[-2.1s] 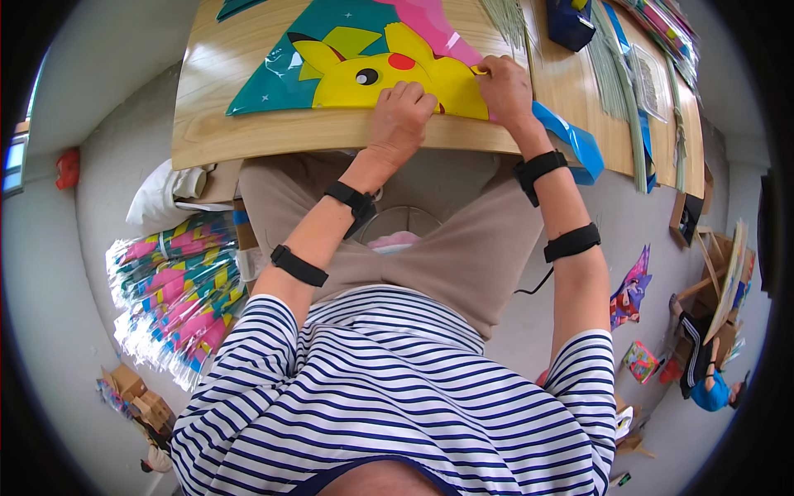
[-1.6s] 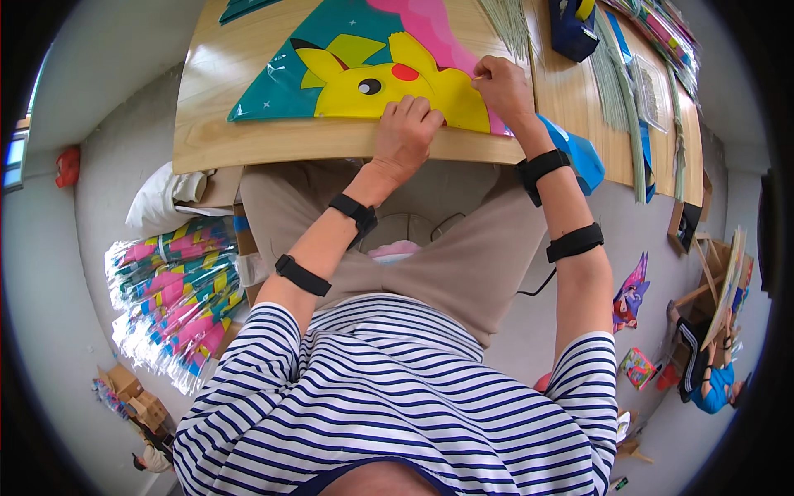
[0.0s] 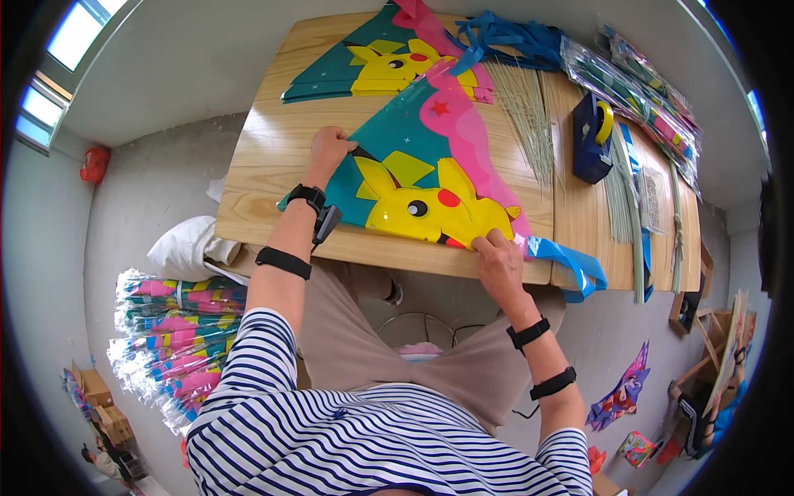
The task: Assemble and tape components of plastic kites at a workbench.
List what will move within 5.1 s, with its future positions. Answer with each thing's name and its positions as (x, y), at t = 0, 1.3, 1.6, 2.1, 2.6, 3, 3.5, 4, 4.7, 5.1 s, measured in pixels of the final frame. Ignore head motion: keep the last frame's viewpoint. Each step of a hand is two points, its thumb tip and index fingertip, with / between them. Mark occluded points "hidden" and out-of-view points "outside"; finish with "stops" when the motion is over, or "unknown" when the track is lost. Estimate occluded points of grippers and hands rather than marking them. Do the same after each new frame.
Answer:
left hand: (354, 146)/(344, 145) (340, 148)/(342, 143) (341, 145)/(338, 137) (417, 213)/(417, 183) unknown
right hand: (482, 252)/(477, 249) (471, 271)/(470, 245) (457, 280)/(467, 245) (451, 284)/(466, 244) (457, 284)/(485, 244) (467, 270)/(500, 237) (427, 275)/(448, 234) (433, 275)/(449, 233) unknown

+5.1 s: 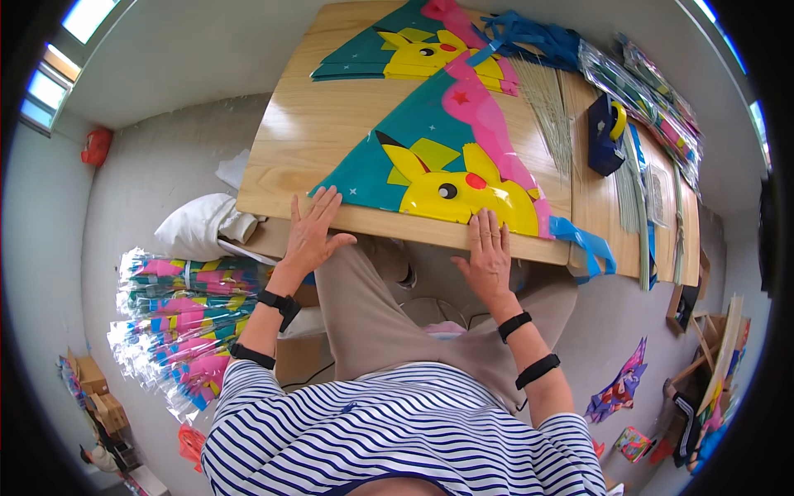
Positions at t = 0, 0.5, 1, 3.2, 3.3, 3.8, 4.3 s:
blue ribbon kite tail: (588, 244) (588, 244) (588, 244) (609, 228) (625, 235) (669, 255) (669, 237)
left hand: (356, 238)/(341, 193) (481, 249)/(483, 212) (479, 259)/(480, 221) (503, 257)/(511, 232) stops
right hand: (458, 259)/(477, 216) (456, 249)/(474, 214) (506, 265)/(532, 230) (643, 219)/(641, 212) (674, 231)/(672, 226) (738, 269)/(738, 264) (737, 206)/(737, 196)

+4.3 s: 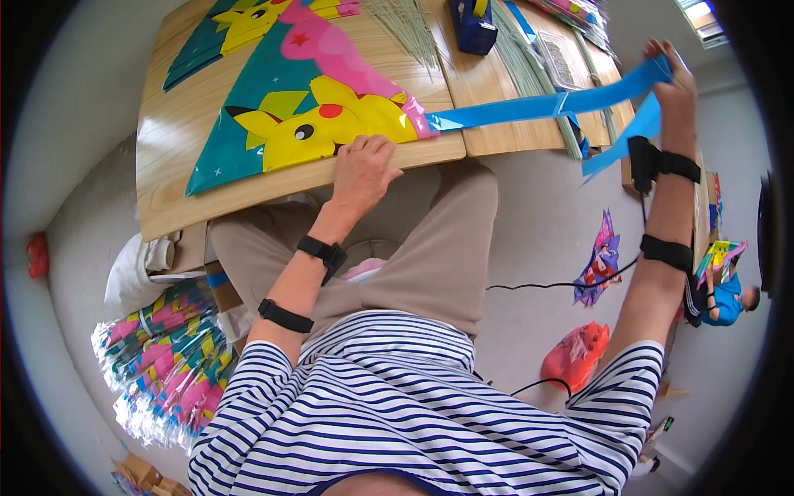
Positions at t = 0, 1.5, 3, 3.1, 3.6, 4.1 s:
blue ribbon kite tail: (589, 99) (279, 146) (259, 128) (258, 127) (269, 127) (221, 148)
left hand: (398, 173)/(395, 147) (399, 174)/(397, 148) (347, 136)/(336, 111) (348, 139)/(338, 117) (215, 134)/(222, 127) (127, 210)/(124, 189)
right hand: (661, 48)/(657, 38) (433, 117)/(432, 114) (407, 153)/(413, 122) (406, 153)/(412, 122) (408, 152)/(414, 122) (414, 151)/(417, 124)

